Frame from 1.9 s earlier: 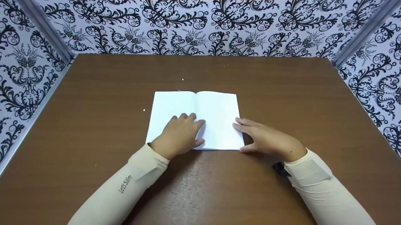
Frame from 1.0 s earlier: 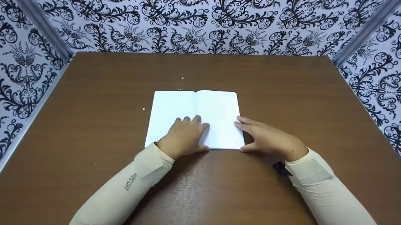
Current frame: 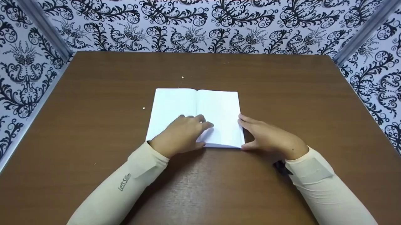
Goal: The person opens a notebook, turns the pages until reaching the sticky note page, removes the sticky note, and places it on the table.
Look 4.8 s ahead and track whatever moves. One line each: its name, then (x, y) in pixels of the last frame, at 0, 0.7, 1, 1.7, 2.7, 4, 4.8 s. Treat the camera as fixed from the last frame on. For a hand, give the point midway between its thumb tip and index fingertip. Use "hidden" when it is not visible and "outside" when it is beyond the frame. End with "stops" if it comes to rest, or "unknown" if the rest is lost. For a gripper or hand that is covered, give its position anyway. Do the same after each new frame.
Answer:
left hand: (209, 137) (208, 134) (209, 131) (197, 125) (167, 122) (153, 133) (158, 129)

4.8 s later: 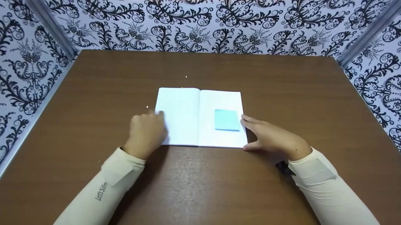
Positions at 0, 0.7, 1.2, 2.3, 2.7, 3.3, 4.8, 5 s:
light blue sticky note: (227, 120) (227, 120) (227, 120) (222, 118) (221, 119) (221, 118) (222, 107) (223, 104)
left hand: (161, 128) (206, 132) (206, 134) stops
right hand: (244, 135) (243, 135) (242, 135) (224, 125) (222, 124) (222, 125) (225, 112) (228, 108)

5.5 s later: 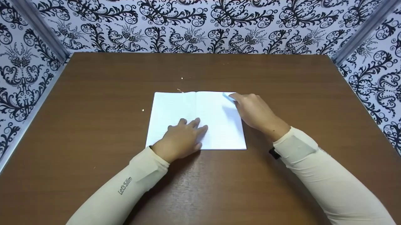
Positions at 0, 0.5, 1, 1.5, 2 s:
light blue sticky note: (230, 97) (245, 104) (251, 113) (251, 119) (252, 119)
right hand: (233, 100) (249, 106) (255, 115) (255, 121) (252, 119)

